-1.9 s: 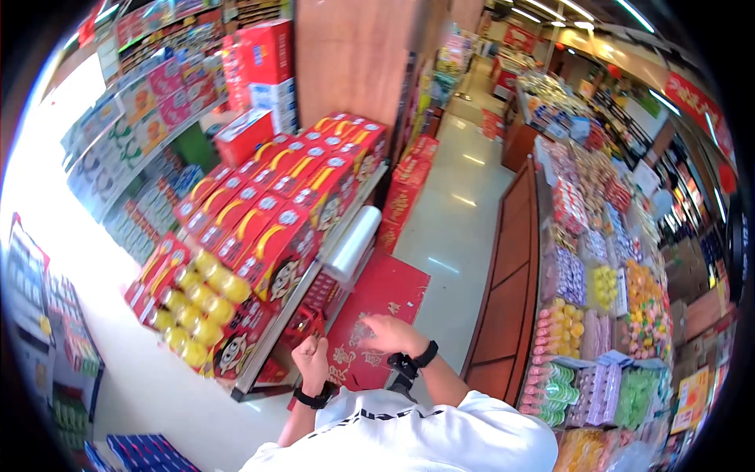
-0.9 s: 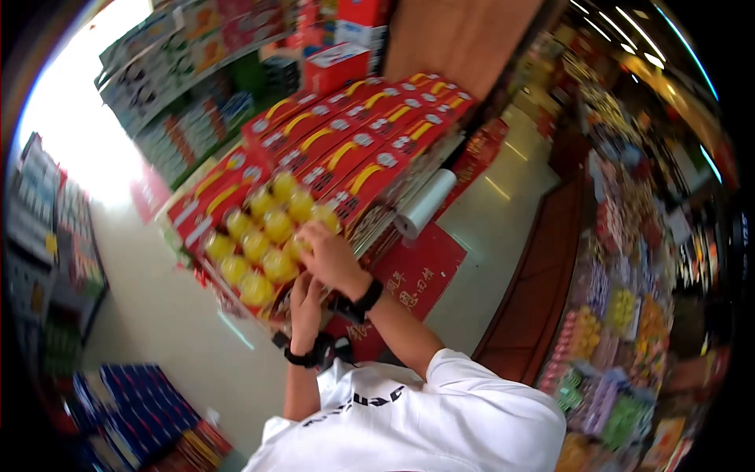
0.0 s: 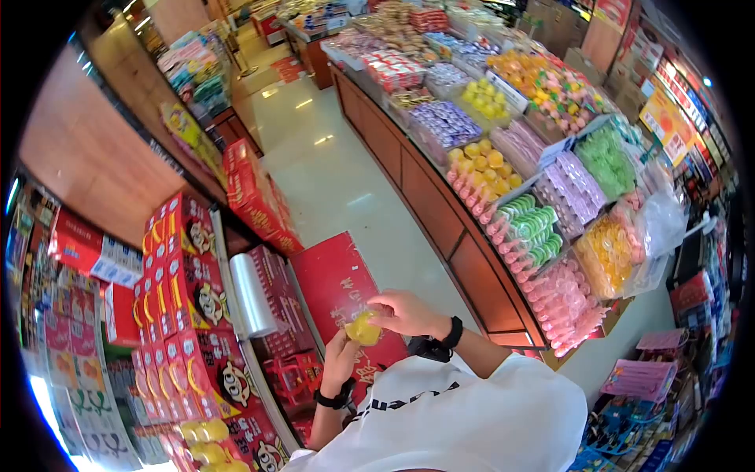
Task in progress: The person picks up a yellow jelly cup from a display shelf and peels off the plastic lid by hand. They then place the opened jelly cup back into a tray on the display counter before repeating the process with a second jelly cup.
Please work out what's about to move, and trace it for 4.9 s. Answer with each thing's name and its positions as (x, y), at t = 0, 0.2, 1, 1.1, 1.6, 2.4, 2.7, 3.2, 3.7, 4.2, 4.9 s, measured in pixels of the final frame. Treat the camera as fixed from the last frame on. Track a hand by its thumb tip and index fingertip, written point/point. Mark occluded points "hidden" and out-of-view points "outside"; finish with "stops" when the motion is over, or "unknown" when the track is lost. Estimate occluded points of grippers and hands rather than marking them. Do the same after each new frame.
yellow jelly cup: (363, 328) (392, 292) (437, 183) (434, 164) (453, 106) (498, 107) (498, 109) (493, 92) hidden hidden hidden
left hand: (357, 336)/(362, 329) (380, 294)/(391, 290) (431, 189)/(430, 193) (427, 168)/(426, 172) (449, 108)/(450, 107) (496, 101)/(494, 106) (498, 104)/(496, 108) (475, 88)/(476, 92) (389, 183)/(390, 185) (333, 330)/(334, 321) outside/(264, 467)
right hand: (374, 320)/(370, 300) (408, 280)/(409, 268) (447, 180)/(449, 171) (443, 161)/(445, 155) (456, 110)/(463, 106) (493, 111)/(499, 113) (496, 114)/(501, 115) (487, 99)/(492, 97) (393, 145)/(391, 134) (322, 285)/(304, 270) (238, 439)/(225, 430)

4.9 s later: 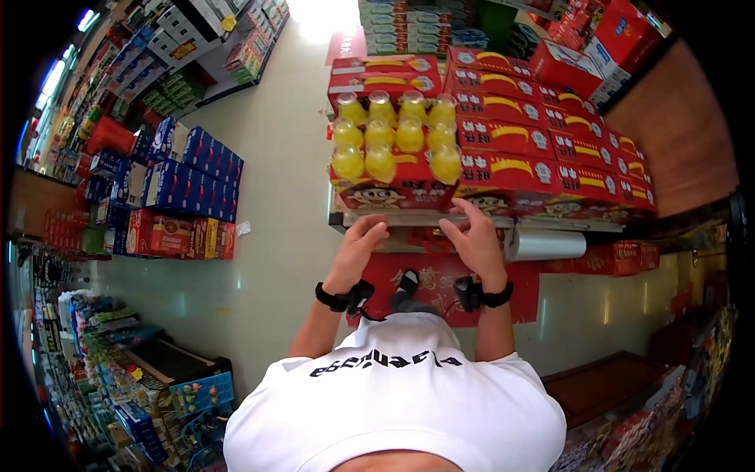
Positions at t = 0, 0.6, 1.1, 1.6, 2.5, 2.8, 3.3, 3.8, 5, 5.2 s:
yellow jelly cup: (380, 164) (378, 160) (399, 209) (489, 312) (542, 415) (590, 420) (604, 441) (598, 471) outside outside
left hand: (380, 221)/(385, 215) (374, 191)/(367, 162) (383, 210)/(392, 192) (473, 321)/(481, 310) (545, 413)/(548, 413) (593, 413)/(594, 414) (608, 434)/(610, 436) (602, 467)/(602, 469) outside outside
right hand: (445, 220)/(456, 198) (380, 157)/(393, 139) (400, 206)/(410, 197) (486, 334)/(486, 332) (544, 430)/(547, 427) (590, 428)/(592, 426) (607, 444)/(606, 444) (599, 471)/outside outside outside

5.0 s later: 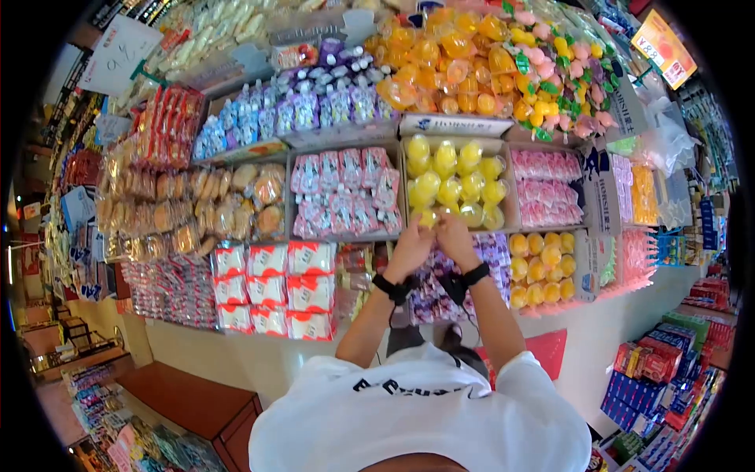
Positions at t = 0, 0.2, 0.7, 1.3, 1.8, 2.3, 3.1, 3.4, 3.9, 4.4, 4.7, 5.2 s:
left hand: (432, 230)/(423, 211) (435, 228)/(426, 213) (476, 267)/(472, 255) (582, 350)/(579, 343) (627, 369)/(624, 364) (661, 348)/(658, 346) (663, 320)/(658, 320) (653, 348)/(647, 351) (644, 392)/(639, 392) (616, 443)/(617, 440) (606, 455)/(607, 458) (606, 467)/(607, 469)
right hand: (435, 222)/(433, 208) (431, 227)/(435, 205) (477, 268)/(473, 256) (586, 352)/(585, 343) (621, 367)/(624, 358) (657, 345)/(657, 341) (655, 320)/(654, 316) (643, 346)/(642, 346) (634, 388)/(637, 388) (618, 432)/(619, 433) (606, 455)/(608, 455) outside

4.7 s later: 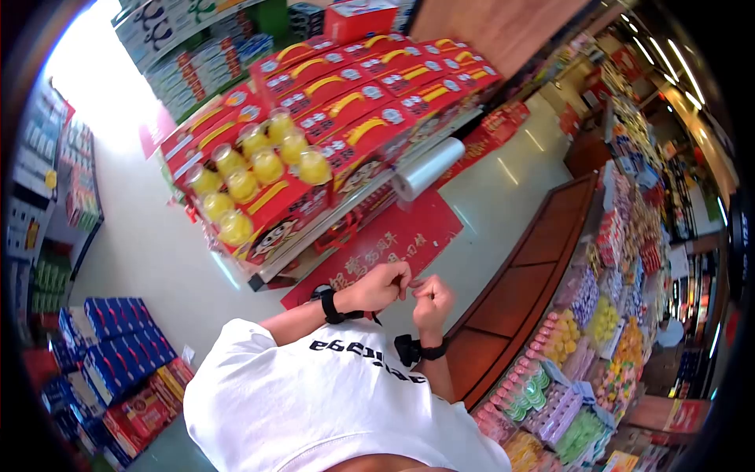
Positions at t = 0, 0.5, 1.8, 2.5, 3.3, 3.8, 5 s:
yellow jelly cup: (313, 168) (313, 168) (533, 274) (581, 258) (603, 280) (607, 309) (605, 312)
left hand: (392, 286)/(400, 284) (299, 258)/(292, 253) (544, 275)/(536, 274) (581, 257)/(579, 253) (603, 283)/(602, 277) (604, 310)/(605, 305) (610, 311)/(608, 312)
right hand: (424, 288)/(421, 292) (323, 182)/(330, 164) (547, 274)/(547, 272) (589, 260)/(586, 257) (605, 284)/(604, 283) (612, 316)/(611, 314) (609, 314)/(606, 317)

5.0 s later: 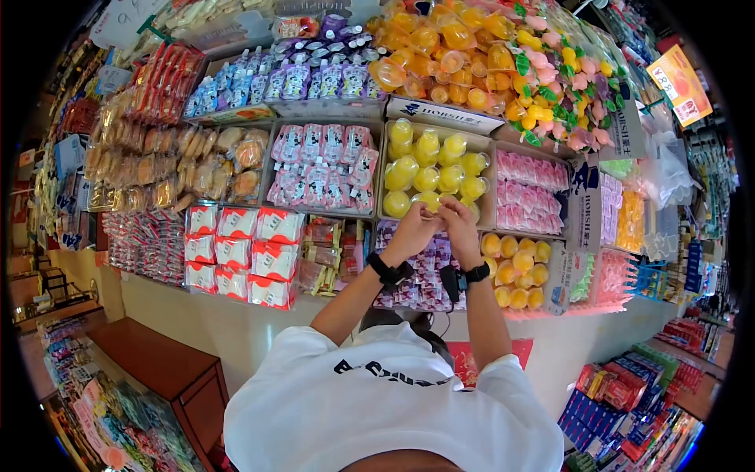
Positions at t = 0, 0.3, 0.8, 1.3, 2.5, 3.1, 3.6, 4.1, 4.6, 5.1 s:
left hand: (438, 216)/(430, 203) (435, 215)/(429, 204) (449, 257)/(449, 237) (526, 366)/(529, 347) (575, 438)/(578, 436) (586, 440)/(585, 442) outside outside outside outside
right hand: (441, 206)/(440, 198) (437, 205)/(434, 199) (451, 247)/(447, 239) (525, 368)/(527, 354) (596, 441)/(601, 430) (601, 449)/(603, 444) outside outside outside outside

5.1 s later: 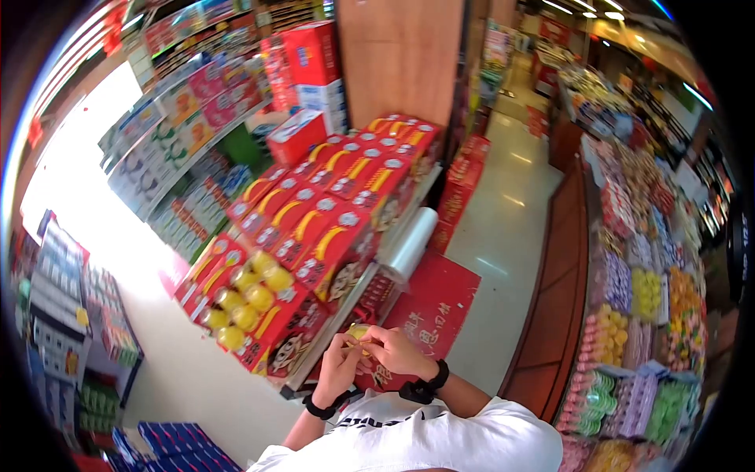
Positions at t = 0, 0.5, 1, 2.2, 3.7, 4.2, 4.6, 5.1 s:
yellow jelly cup: (359, 336) (519, 341) (543, 311) (613, 268) (648, 290) (651, 278) (663, 270) hidden
left hand: (358, 343)/(357, 343) (523, 330)/(519, 331) (540, 305)/(542, 304) (604, 266)/(605, 269) (647, 294)/(646, 296) (653, 284)/(649, 287) (655, 277)/(653, 277) (629, 287)/(623, 281)
right hand: (365, 342)/(363, 335) (530, 330)/(527, 329) (555, 299)/(552, 305) (613, 268)/(612, 268) (645, 295)/(647, 298) (644, 288)/(648, 290) (654, 272)/(655, 270) (625, 287)/(625, 275)

